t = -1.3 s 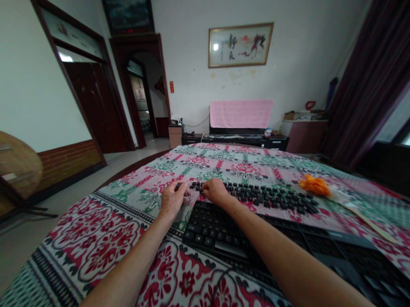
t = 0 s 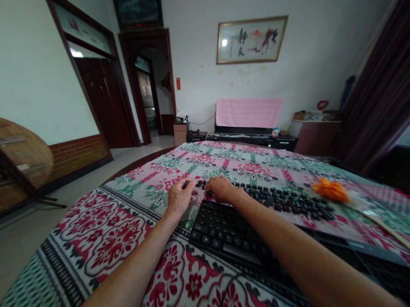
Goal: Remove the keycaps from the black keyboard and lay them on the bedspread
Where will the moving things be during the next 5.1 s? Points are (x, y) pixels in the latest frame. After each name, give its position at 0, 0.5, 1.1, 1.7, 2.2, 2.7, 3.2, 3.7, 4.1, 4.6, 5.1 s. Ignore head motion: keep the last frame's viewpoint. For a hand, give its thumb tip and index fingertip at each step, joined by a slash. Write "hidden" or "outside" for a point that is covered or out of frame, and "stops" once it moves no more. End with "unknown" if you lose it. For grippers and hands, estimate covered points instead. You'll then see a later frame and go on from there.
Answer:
slim metal prying tool with black grip: (186, 184) (186, 186) (186, 186) (186, 186) (186, 185) (185, 182) (195, 194) (196, 198) (198, 199) (200, 202) (201, 202)
left hand: (194, 181)/(195, 182) (195, 183)/(195, 183) (195, 183)/(195, 184) (195, 183)/(194, 183) (195, 183)/(194, 183) (197, 182)/(196, 183) (208, 203)/(204, 206) (204, 211)/(204, 211) (202, 211)/(207, 212) (203, 213)/(209, 214) (208, 205)/(215, 200)
right hand: (213, 193)/(207, 192) (213, 194)/(207, 192) (214, 195)/(208, 192) (215, 194)/(207, 192) (214, 195)/(207, 190) (218, 186)/(213, 181) (232, 209)/(227, 204) (233, 216)/(227, 208) stops

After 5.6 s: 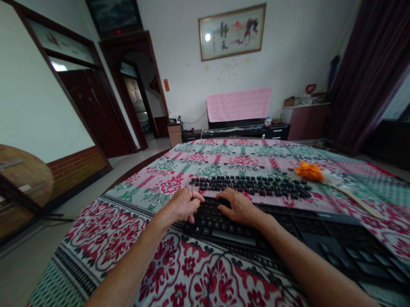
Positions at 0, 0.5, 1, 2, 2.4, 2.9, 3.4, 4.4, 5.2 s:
slim metal prying tool with black grip: (192, 198) (189, 204) (188, 202) (191, 204) (187, 198) (182, 194) (185, 180) (182, 182) (178, 183)
wide black keycap: hidden hidden hidden hidden (191, 222) (192, 215) (202, 208) (219, 196) (216, 199)
left hand: (198, 203)/(203, 201) (194, 218)/(199, 216) (197, 213)/(198, 213) (199, 215)/(198, 216) (196, 205)/(193, 208) (194, 197)/(189, 203) (197, 183)/(193, 187) (194, 181)/(193, 184) (190, 182)/(189, 184)
right hand: (220, 207)/(216, 200) (221, 206)/(217, 199) (221, 206)/(217, 199) (220, 206)/(216, 199) (221, 207)/(217, 199) (221, 206)/(216, 199) (221, 203)/(216, 199) (225, 197)/(221, 198) (221, 199)/(218, 199)

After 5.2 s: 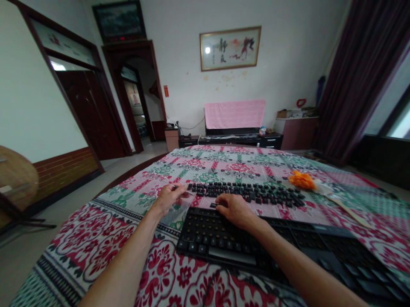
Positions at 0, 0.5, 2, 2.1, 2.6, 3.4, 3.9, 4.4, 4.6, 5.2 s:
slim metal prying tool with black grip: (176, 188) (170, 185) (170, 187) (170, 187) (179, 190) (179, 190) (175, 187) (183, 197) (186, 203) (185, 209)
wide black keycap: (213, 206) (195, 202) (191, 198) stops
left hand: (189, 188)/(187, 190) (181, 182)/(180, 185) (181, 182)/(181, 185) (182, 183)/(181, 185) (189, 189)/(189, 190) (190, 189)/(189, 191) (189, 187)/(186, 189) (197, 202)/(191, 203) (198, 209)/(195, 208) (192, 221)/(194, 216)
right hand: (219, 206)/(216, 205) (200, 203)/(195, 203) (198, 199)/(193, 197) (201, 195)/(196, 196) (223, 202)/(218, 205) (224, 204)/(221, 209) (224, 204)/(222, 210) (227, 211)/(226, 204) (236, 215)/(237, 217) (236, 209)/(235, 216)

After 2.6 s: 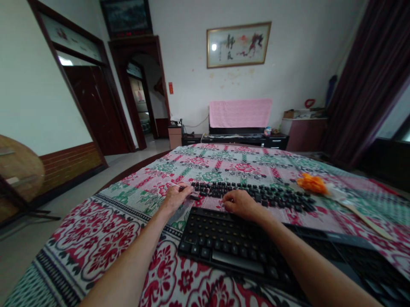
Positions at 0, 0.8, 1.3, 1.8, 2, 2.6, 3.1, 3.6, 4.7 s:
slim metal prying tool with black grip: (182, 188) (181, 189) (177, 185) (185, 197) (189, 202) (188, 210) (187, 209) (193, 212) (189, 212)
left hand: (192, 188)/(191, 189) (193, 188)/(192, 190) (192, 186)/(189, 188) (200, 202)/(194, 203) (201, 210)/(198, 209) (195, 222)/(197, 217) (192, 222)/(198, 218) (203, 224)/(202, 223) (200, 224)/(198, 222)
right hand: (227, 203)/(222, 206) (229, 206)/(225, 211) (229, 206)/(226, 211) (231, 213)/(230, 205) (241, 217)/(242, 220) (242, 211)/(239, 218) (240, 210)/(237, 214) (240, 210)/(237, 215) (219, 215)/(215, 213)

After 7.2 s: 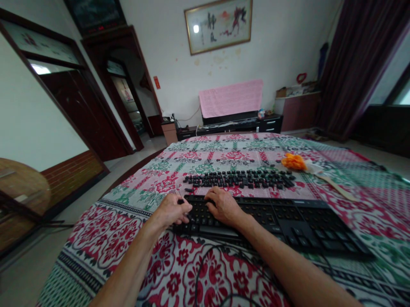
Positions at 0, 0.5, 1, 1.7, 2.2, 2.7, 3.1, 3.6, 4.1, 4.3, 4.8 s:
slim metal prying tool with black grip: (181, 200) (190, 205) (181, 196) (183, 193) (172, 187) (169, 186) (167, 186) (168, 186) (169, 187) (169, 187) (185, 198)
small black keycap: hidden hidden (194, 208) (199, 199) (211, 190) (200, 189) (199, 189) (197, 188) (196, 189) (196, 189) hidden
left hand: (191, 206)/(189, 207) (195, 209)/(194, 211) (191, 197)/(189, 198) (198, 191)/(195, 193) (184, 183)/(180, 185) (182, 182)/(177, 183) (180, 182)/(176, 183) (181, 182)/(178, 184) (182, 183)/(179, 185) (183, 183)/(180, 185) (197, 202)/(194, 202)
right hand: (209, 203)/(205, 200) (209, 203)/(205, 200) (208, 204)/(202, 200) (205, 204)/(199, 204) (213, 192)/(210, 192) (202, 191)/(199, 190) (201, 192)/(200, 192) (199, 191)/(198, 190) (199, 189)/(198, 190) (200, 189)/(199, 190) (204, 200)/(204, 200)

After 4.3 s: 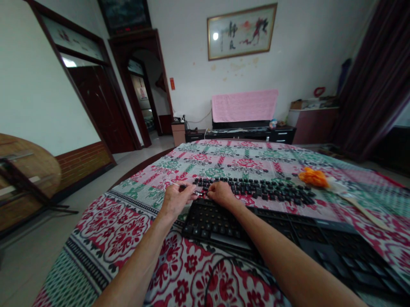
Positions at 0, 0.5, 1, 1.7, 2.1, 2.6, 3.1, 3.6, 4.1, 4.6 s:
slim metal prying tool with black grip: (183, 188) (198, 200) (199, 202) (206, 207) (202, 205) (191, 194) (194, 192) (188, 187) stops
small black keycap: hidden hidden hidden hidden hidden (205, 210) (205, 203) (221, 190) (214, 189) (213, 192)
left hand: (197, 185)/(193, 187) (211, 207)/(206, 207) (209, 208)/(205, 208) (211, 211)/(210, 212) (208, 210)/(208, 210) (200, 196)/(198, 195) (206, 192)/(204, 193) (200, 184)/(195, 185) stops
right hand: (210, 193)/(209, 194) (216, 205)/(216, 205) (217, 203)/(213, 203) (217, 203)/(213, 200) (215, 203)/(213, 200) (216, 203)/(211, 198) (207, 205)/(206, 206) (222, 191)/(220, 190) (216, 192)/(214, 190) (217, 195)/(214, 196)

